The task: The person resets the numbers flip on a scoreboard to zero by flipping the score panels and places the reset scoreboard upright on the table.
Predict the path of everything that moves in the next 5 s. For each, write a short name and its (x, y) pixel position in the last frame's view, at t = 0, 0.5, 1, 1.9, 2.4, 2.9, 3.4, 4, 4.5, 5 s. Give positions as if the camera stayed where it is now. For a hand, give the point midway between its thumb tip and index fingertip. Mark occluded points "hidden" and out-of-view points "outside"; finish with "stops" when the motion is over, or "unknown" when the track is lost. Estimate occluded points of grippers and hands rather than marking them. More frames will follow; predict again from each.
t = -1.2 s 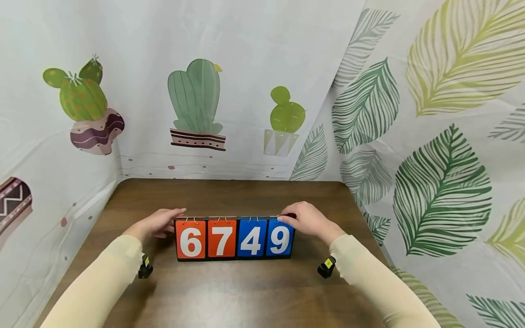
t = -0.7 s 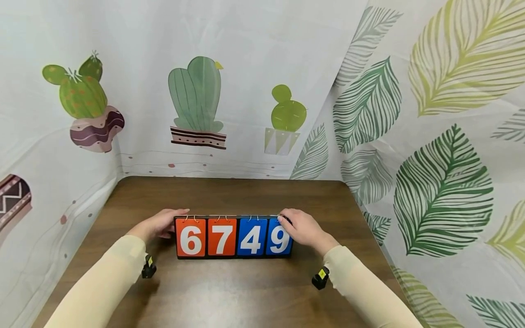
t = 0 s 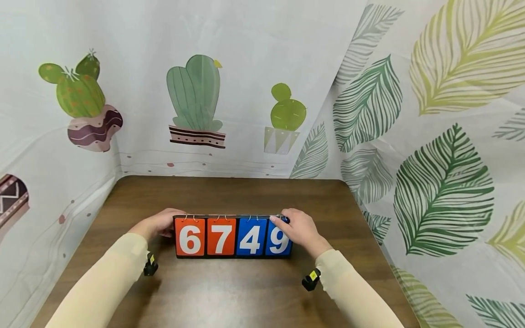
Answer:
orange flip card with 5 and 6: hidden hidden hidden hidden (192, 211) (192, 205) (192, 203) (190, 199) (189, 191) (188, 190)
left hand: (186, 216) (185, 213) (186, 209) (187, 213) (184, 206) (182, 201) (184, 192) (181, 183) (177, 171) (176, 171)

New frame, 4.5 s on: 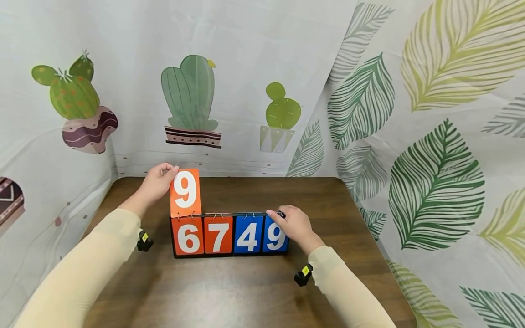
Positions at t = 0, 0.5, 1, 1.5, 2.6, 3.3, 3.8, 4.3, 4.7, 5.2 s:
orange flip card with 5 and 6: (185, 191) (184, 190) (185, 193) (184, 192) (187, 227) (186, 242) (188, 235) stops
left hand: (173, 171) (172, 171) (177, 180) (183, 192) (189, 227) (184, 250) (182, 262) (183, 230) (168, 190) (178, 199)

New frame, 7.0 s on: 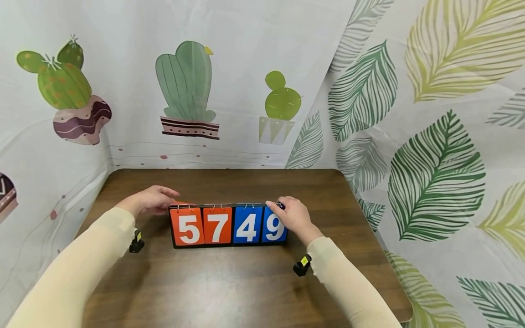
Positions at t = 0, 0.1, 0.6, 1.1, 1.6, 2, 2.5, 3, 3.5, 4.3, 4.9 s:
orange flip card with 4 and 5: (184, 203) (186, 201) (187, 197) (186, 189) (186, 183) (183, 181) (183, 190) (184, 204) (180, 230) (186, 234) (187, 227)
left hand: (172, 198) (173, 196) (175, 191) (174, 182) (176, 174) (177, 180) (177, 193) (180, 205) (180, 231) (174, 248) (179, 240)

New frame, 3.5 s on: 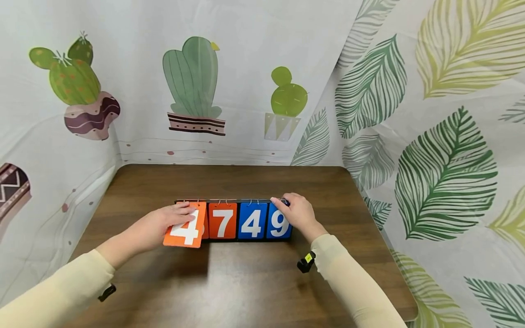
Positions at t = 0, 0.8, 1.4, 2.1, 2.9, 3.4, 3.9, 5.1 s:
left hand: (186, 226) (180, 242) (185, 234) (175, 179) (186, 193) (187, 197) (183, 194) (179, 185)

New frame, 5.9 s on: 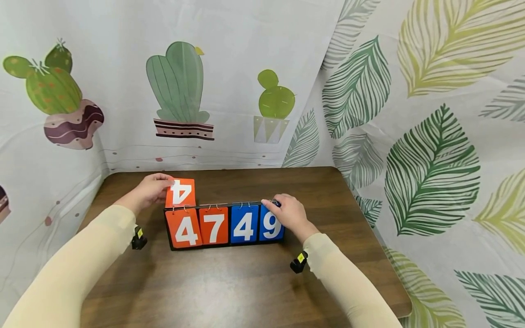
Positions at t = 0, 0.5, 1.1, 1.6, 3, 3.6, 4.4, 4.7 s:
orange flip card with 3 and 4: (180, 192) (180, 185) (178, 181) (177, 191) (180, 233) (183, 226) stops
left hand: (171, 180) (174, 174) (172, 179) (171, 197) (174, 247) (175, 248) (165, 190) (173, 196)

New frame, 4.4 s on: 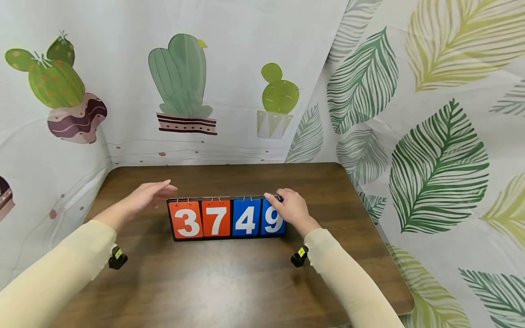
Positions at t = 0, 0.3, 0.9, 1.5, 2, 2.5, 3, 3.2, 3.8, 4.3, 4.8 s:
left hand: (168, 185) (176, 191) (181, 196) (182, 195) (183, 195) (182, 195) (183, 195) (182, 194) (174, 190) (175, 198) (178, 184)

